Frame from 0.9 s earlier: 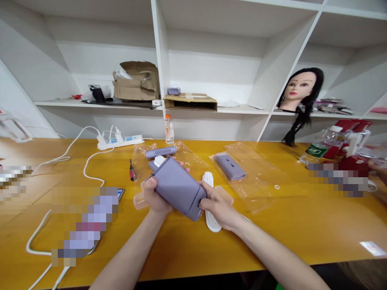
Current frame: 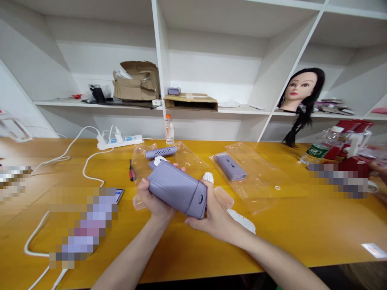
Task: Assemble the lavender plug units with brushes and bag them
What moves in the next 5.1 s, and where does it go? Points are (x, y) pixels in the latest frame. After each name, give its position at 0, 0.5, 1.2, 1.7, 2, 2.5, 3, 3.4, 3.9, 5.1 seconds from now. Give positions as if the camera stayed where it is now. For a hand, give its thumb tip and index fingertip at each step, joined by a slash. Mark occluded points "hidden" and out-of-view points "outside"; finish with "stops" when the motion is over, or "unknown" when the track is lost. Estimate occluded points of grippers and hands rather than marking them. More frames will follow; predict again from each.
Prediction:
lavender plastic case: (178, 190) (175, 189) (178, 190) (178, 190) (179, 190) (176, 189) (177, 194) (177, 195) (179, 182) (186, 184)
left hand: (144, 179)/(167, 164) (140, 178)/(164, 163) (147, 178)/(170, 163) (147, 180)/(169, 163) (149, 180)/(169, 164) (141, 179)/(167, 164) (143, 186)/(166, 167) (139, 189)/(167, 167) (158, 171)/(174, 162) (181, 177)/(186, 171)
right hand: (186, 222)/(198, 182) (199, 205)/(192, 181) (200, 208)/(191, 192) (202, 207)/(192, 186) (202, 207)/(193, 190) (185, 226)/(197, 180) (187, 223)/(199, 184) (188, 225)/(200, 184) (193, 204)/(194, 190) (190, 209)/(207, 180)

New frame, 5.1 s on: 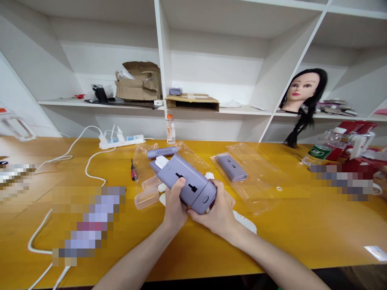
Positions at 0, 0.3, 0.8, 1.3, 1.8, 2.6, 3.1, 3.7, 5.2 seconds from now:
lavender plastic case: (187, 184) (187, 184) (188, 180) (189, 177) (188, 178) (184, 174) (186, 175) (183, 177) (181, 176)
left hand: (183, 177)/(188, 171) (184, 178)/(186, 170) (187, 175)/(185, 164) (191, 179)/(191, 164) (190, 181)/(193, 166) (185, 175)/(189, 167) (181, 175)/(189, 162) (182, 171)/(183, 165) (181, 171)/(181, 169)
right hand: (191, 209)/(209, 180) (190, 210)/(209, 181) (195, 201)/(196, 188) (193, 203)/(193, 191) (192, 207)/(191, 197) (186, 207)/(203, 177) (208, 187)/(194, 193) (187, 211)/(207, 171) (187, 209)/(198, 175)

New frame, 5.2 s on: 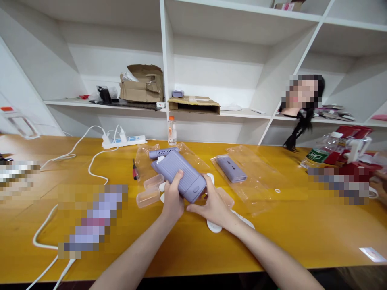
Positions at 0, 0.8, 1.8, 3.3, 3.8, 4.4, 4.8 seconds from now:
lavender plastic case: (182, 176) (158, 162) (177, 171) (180, 178) (178, 177) (178, 177) (183, 179)
white oval brush plate: (243, 221) (243, 221) (243, 221) (243, 221) (243, 221) (232, 220) (235, 219)
small white plug insert: hidden (175, 194) (185, 197) (201, 185) (198, 194) (193, 206) (193, 206)
left hand: (182, 170)/(182, 169) (159, 156)/(157, 154) (180, 174)/(177, 163) (172, 166)/(189, 167) (165, 165)/(185, 161) (167, 167)/(183, 163) (172, 168)/(185, 163)
right hand: (188, 207)/(198, 175) (188, 210)/(177, 195) (193, 198)/(187, 197) (199, 193)/(197, 183) (184, 207)/(189, 194) (234, 228)/(231, 212) (243, 226)/(235, 212)

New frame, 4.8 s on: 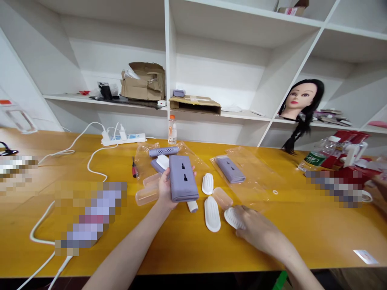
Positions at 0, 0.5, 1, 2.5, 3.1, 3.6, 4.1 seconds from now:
lavender plastic case: (183, 178) (190, 188) (195, 194) (183, 210) (185, 217) (185, 220) (190, 217)
white oval brush plate: (234, 218) (204, 186) (208, 186) (188, 208) (195, 214) (193, 220) (201, 218)
small white plug insert: (192, 205) hidden hidden (221, 170) (216, 190) (212, 196) (212, 190)
left hand: (172, 166)/(186, 162) (183, 174)/(195, 172) (190, 180)/(199, 178) (181, 190)/(195, 179) (182, 202)/(205, 201) (182, 206)/(200, 195) (194, 207)/(203, 200)
right hand: (241, 226)/(233, 213) (198, 189)/(204, 173) (205, 186)/(207, 174) (220, 169)/(222, 163) (215, 191)/(215, 178) (210, 204)/(206, 184) (213, 192)/(206, 179)

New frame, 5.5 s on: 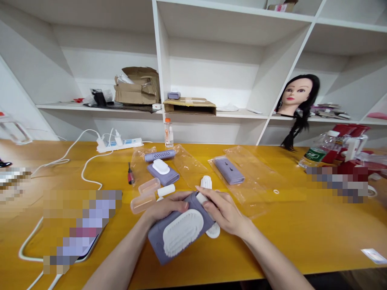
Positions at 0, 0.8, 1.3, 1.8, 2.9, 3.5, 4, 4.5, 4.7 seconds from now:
lavender plastic case: (181, 228) (182, 229) (180, 227) (154, 177) (164, 179) (180, 214) (181, 217) (177, 200) (168, 185)
white oval brush plate: (183, 232) (183, 227) (180, 220) (145, 169) (159, 173) (182, 207) (185, 213) (178, 194) (167, 176)
small white plug insert: (203, 198) (208, 201) (204, 196) hidden hidden (198, 180) (197, 185) (187, 170) hidden
translucent plastic cap: hidden hidden hidden hidden hidden (215, 177) (198, 185) (187, 170) (171, 161)
left hand: (190, 207)/(201, 197) (191, 202)/(201, 198) (186, 192)/(201, 205) (143, 162)/(160, 155) (150, 163)/(170, 157) (185, 186)/(196, 189) (190, 193)/(197, 188) (176, 174)/(184, 170) (164, 166)/(178, 166)
right hand: (205, 202)/(195, 186) (203, 195)/(194, 185) (203, 189)/(194, 184) (203, 184)/(200, 183) (203, 192)/(202, 186) (220, 175)/(210, 173) (203, 183)/(191, 175) (211, 167)/(205, 163) (214, 169)/(210, 167)

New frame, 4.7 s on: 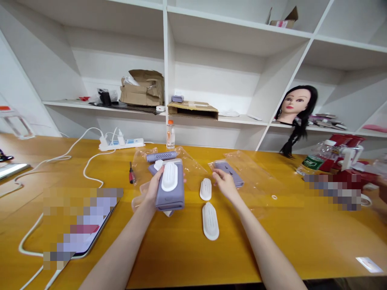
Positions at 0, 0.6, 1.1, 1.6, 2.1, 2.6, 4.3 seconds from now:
lavender plastic case: (171, 185) (175, 190) (187, 198) (190, 198) (191, 197) (190, 192) (196, 189)
white oval brush plate: (170, 176) (176, 180) (190, 188) (194, 189) (194, 189) (196, 184) (198, 183)
translucent plastic cap: (174, 162) (179, 166) (195, 172) (199, 173) (200, 171) (200, 169) (201, 163)
clear plastic bag: (193, 165) (191, 162) (195, 159) (198, 153) (198, 159) (203, 155) (201, 154)
left hand: (167, 166)/(181, 167) (173, 170)/(186, 169) (185, 176)/(196, 181) (187, 180)/(198, 184) (187, 179)/(198, 185) (186, 181)/(192, 182) (191, 180)/(192, 182)
right hand: (215, 172)/(211, 170) (196, 171)/(197, 167) (203, 167)/(202, 170) (208, 157)/(208, 161) (209, 167)/(207, 171) (208, 170)/(206, 174) (207, 165)/(200, 170)

